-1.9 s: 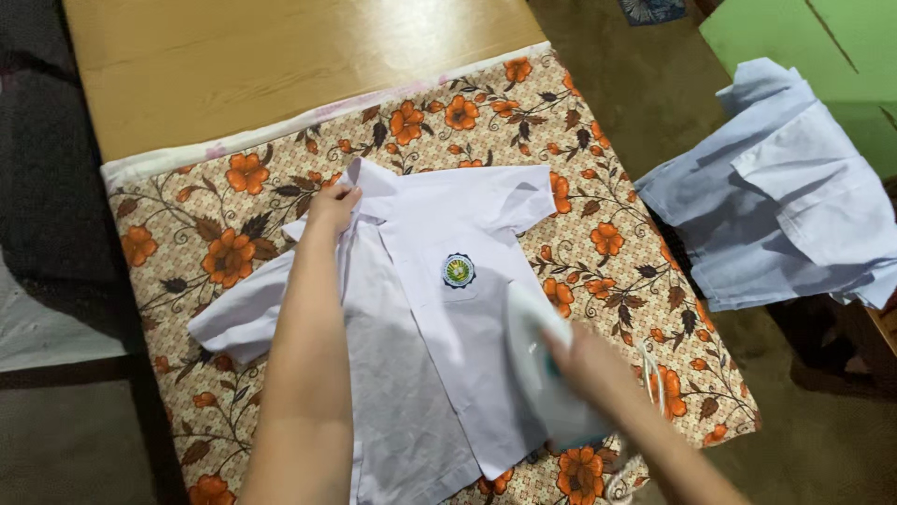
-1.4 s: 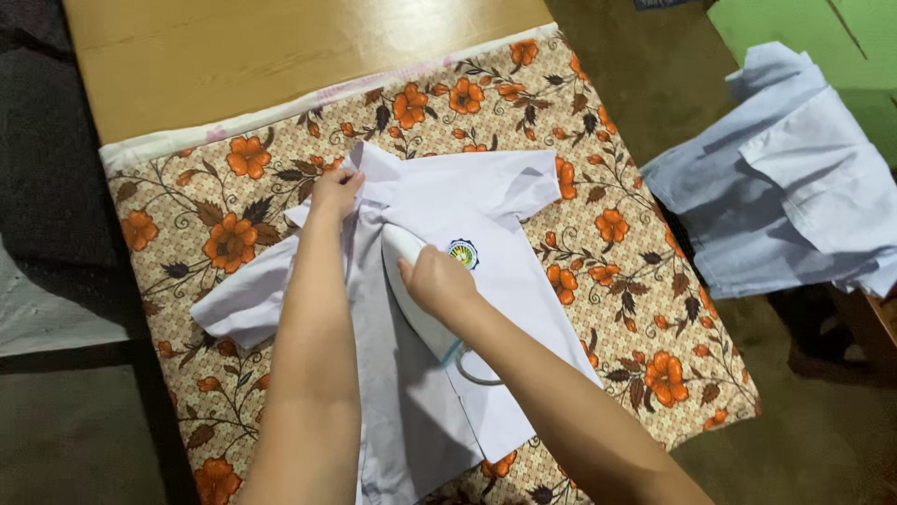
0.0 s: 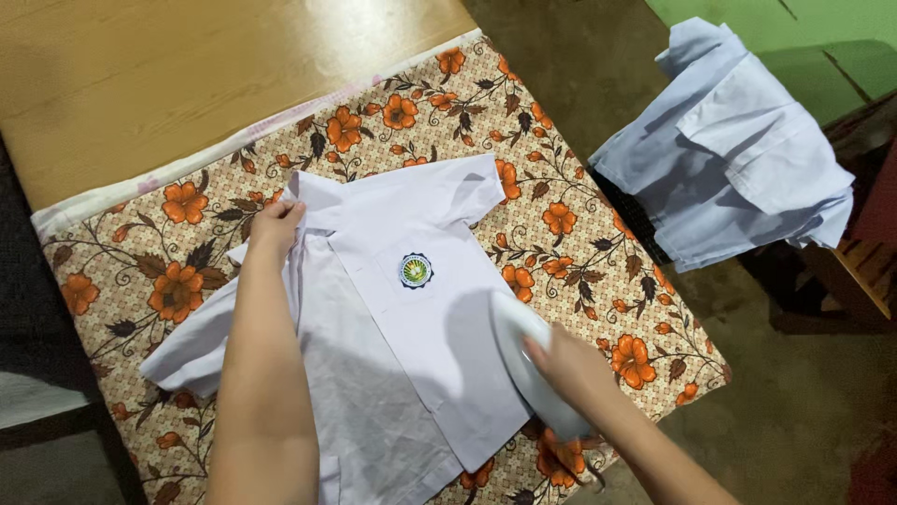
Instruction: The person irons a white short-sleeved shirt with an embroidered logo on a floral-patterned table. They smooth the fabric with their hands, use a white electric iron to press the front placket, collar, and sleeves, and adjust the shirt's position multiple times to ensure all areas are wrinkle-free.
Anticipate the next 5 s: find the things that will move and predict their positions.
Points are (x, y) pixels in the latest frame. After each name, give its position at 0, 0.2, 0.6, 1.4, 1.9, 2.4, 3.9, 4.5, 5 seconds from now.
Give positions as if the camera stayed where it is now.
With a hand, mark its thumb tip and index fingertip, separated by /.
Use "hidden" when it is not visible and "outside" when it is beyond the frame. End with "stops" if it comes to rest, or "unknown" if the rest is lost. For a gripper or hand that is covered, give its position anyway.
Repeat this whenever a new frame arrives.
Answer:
white short-sleeved shirt with logo: (378, 323) (383, 323) (388, 326) (409, 312) (393, 298) (403, 289) (386, 302) stops
white electric iron: (541, 365) (601, 369) (621, 222) (598, 227) stops
left hand: (302, 206)/(301, 210) (296, 200)/(284, 193) (518, 366)/(507, 322) (452, 224)/(453, 210) (470, 164)/(469, 157) (471, 155)/(471, 150) (473, 203)/(479, 190) (479, 206)/(484, 179) (479, 205)/(485, 180)
right hand: (528, 335)/(552, 341) (595, 349)/(615, 349) (636, 256)/(638, 224) (601, 275)/(624, 260) (488, 202)/(499, 196) (498, 203)/(501, 196) (482, 240)/(495, 238) (464, 255)/(466, 265) (489, 220)/(491, 228)

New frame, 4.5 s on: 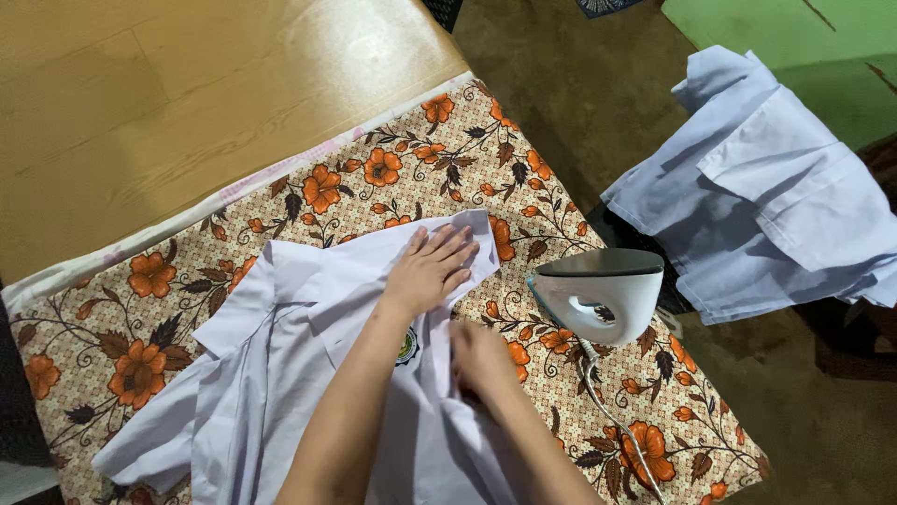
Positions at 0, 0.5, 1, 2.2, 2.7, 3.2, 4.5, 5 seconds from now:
white electric iron: (598, 296) (598, 296) (598, 296) (598, 296) (598, 296) (576, 254) (503, 242) (504, 228)
left hand: (468, 274)/(474, 244) (467, 273)/(475, 244) (462, 272)/(463, 246) (448, 326)/(451, 318) (481, 275)/(486, 244) (374, 242)/(370, 231) (367, 247)/(361, 245) (399, 289)/(407, 277)
right hand: (451, 330)/(455, 338) (480, 288)/(483, 296) (484, 276)/(498, 265) (456, 295)/(462, 265) (500, 345)/(513, 319) (567, 275)/(592, 260) (458, 258)/(484, 230) (480, 262)/(491, 229)

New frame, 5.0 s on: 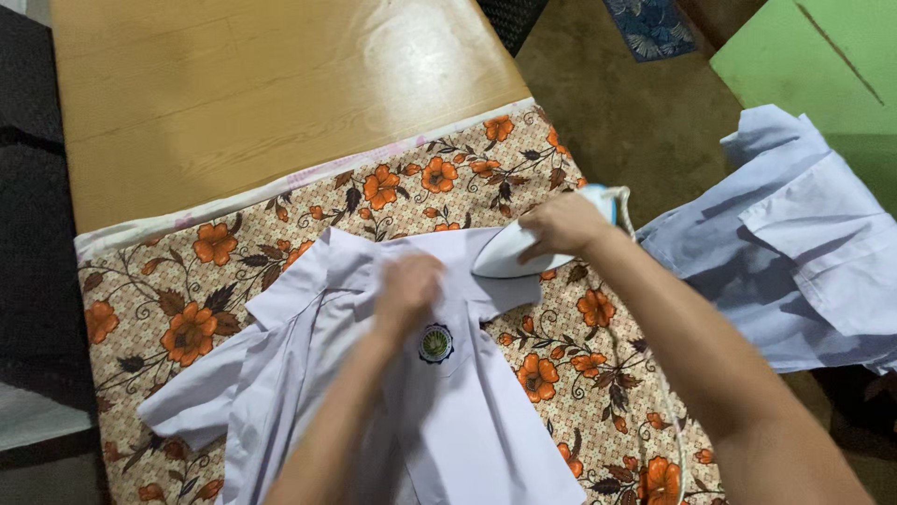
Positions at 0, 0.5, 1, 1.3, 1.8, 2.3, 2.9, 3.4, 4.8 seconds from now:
white electric iron: (540, 238) (515, 229) (522, 245) (549, 250) (586, 268) (489, 266) (494, 254) (508, 259) (521, 144)
left hand: (435, 281)/(444, 271) (475, 370)/(471, 377) (477, 370)/(473, 377) (476, 372)/(475, 376) (411, 267)/(411, 246) (408, 240)/(401, 236) (409, 241)/(402, 236) (406, 240)/(403, 235) (386, 233)/(385, 223)
right hand: (517, 267)/(531, 237) (520, 259)/(501, 243) (529, 271)/(510, 254) (560, 284)/(542, 266) (559, 260)/(591, 246) (456, 249)/(489, 246) (459, 236)/(490, 232) (472, 254)/(503, 241) (530, 156)/(540, 145)

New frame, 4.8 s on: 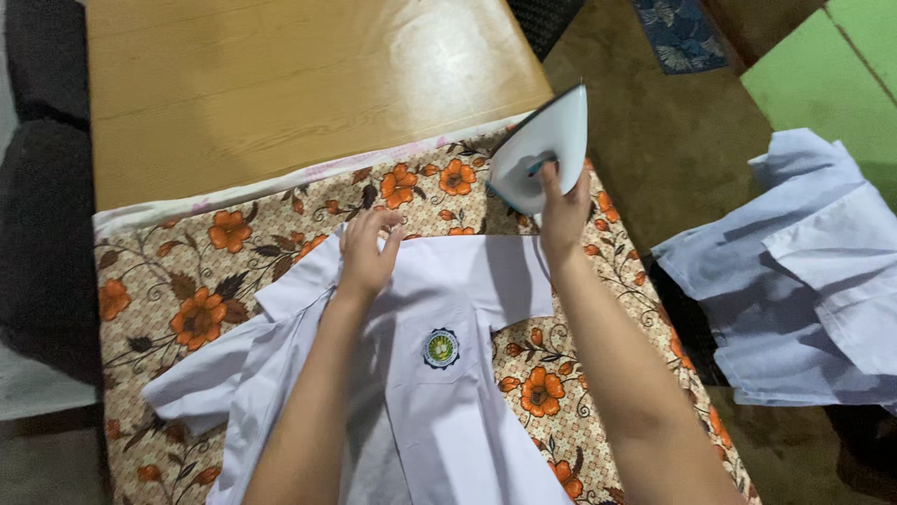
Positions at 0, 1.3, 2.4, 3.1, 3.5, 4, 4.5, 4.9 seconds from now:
white short-sleeved shirt with logo: (390, 379) (390, 379) (397, 391) (407, 381) (407, 395) (405, 429) (411, 412) (412, 401)
left hand: (398, 236)/(398, 225) outside outside outside outside outside (246, 349)/(231, 336) (218, 342)/(214, 333)
right hand: (547, 167)/(558, 155) (536, 470)/(546, 472) (597, 300)/(602, 292) (548, 397)/(560, 416) (563, 481)/(578, 482) (557, 475)/(588, 453) (469, 277)/(468, 266) (454, 245)/(455, 237)

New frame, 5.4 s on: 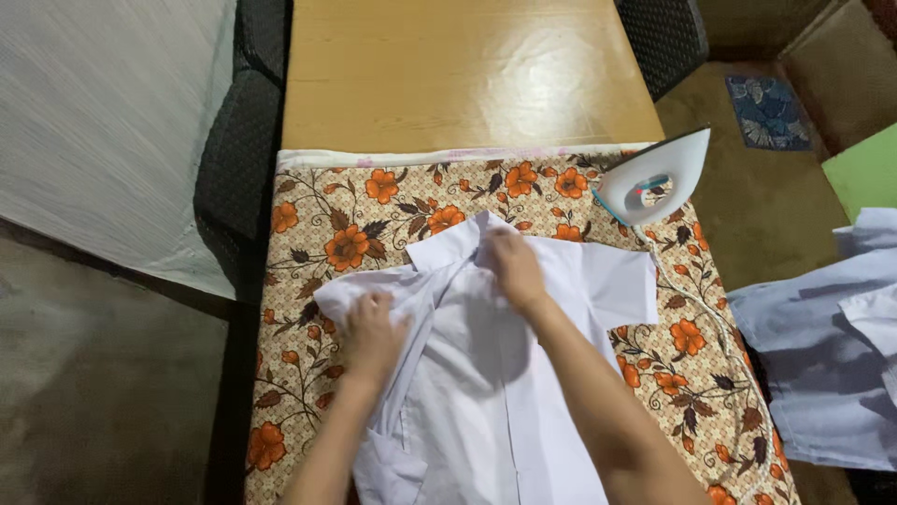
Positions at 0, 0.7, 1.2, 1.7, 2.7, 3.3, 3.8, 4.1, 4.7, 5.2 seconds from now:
white short-sleeved shirt with logo: (493, 368) (499, 368) (506, 361) (508, 370) (523, 380) (523, 375) (517, 368) (516, 368) (519, 376) (510, 362)
left hand: (407, 312)/(387, 297) (384, 416)/(367, 405) (484, 489)/(483, 449) (451, 469)/(455, 448) (508, 481)/(513, 461) (420, 283)/(415, 269) (409, 265)/(399, 261) (403, 265)/(388, 260) (376, 283)/(370, 278) (360, 277)/(354, 283)
right hand: (492, 257)/(487, 243) (427, 259)/(405, 251) (506, 238)/(506, 225) (519, 491)/(534, 460) (684, 461)/(679, 455) (540, 503)/(544, 483) outside outside/(540, 489) (500, 300)/(503, 277) (486, 223)/(492, 228)

